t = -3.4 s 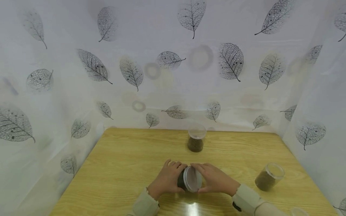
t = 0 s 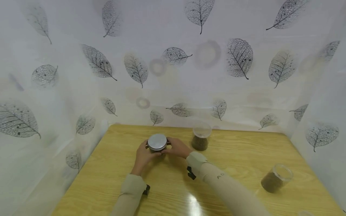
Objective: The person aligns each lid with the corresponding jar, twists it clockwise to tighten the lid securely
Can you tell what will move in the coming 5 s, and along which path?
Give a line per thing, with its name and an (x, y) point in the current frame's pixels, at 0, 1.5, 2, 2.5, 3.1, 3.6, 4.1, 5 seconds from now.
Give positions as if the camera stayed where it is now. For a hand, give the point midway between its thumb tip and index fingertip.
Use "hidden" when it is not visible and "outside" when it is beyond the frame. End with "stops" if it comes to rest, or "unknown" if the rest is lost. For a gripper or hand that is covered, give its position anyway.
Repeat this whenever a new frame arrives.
short jar with dark contents: (157, 149) (149, 153) stops
silver metal lid: (157, 142) (149, 145) stops
left hand: (155, 147) (147, 152) (146, 150) (146, 148) (149, 150) (162, 151) (182, 160) (205, 165)
right hand: (162, 146) (154, 151) (155, 150) (162, 147) (166, 148) (174, 152) (187, 162) (212, 169)

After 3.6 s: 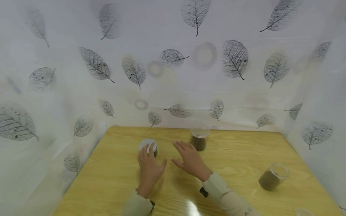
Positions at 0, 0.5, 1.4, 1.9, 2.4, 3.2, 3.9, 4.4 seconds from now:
left hand: (160, 152) (181, 160) (203, 165) (213, 166) (227, 165) (248, 164) (258, 169) (268, 173)
right hand: (172, 152) (185, 161) (209, 168) (225, 173) (244, 175) (263, 179) (274, 182) (283, 188)

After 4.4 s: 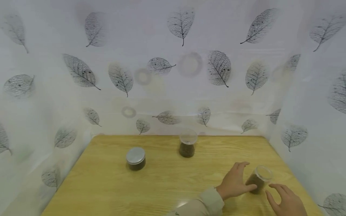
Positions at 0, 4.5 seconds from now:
right hand: (266, 189) (274, 207)

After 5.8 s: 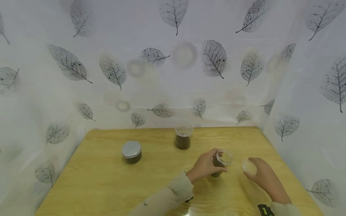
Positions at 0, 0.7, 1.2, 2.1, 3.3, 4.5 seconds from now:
slim clear jar with brown contents: (221, 162) (202, 162) (189, 166) (176, 175) (173, 175) (169, 177)
translucent plastic lid: (249, 167) (239, 160) (231, 160) (208, 164) (182, 172) (178, 174)
left hand: (226, 162) (207, 162) (194, 167) (178, 178) (176, 177) (172, 178)
right hand: (248, 167) (236, 160) (229, 159) (204, 164) (180, 173) (175, 174)

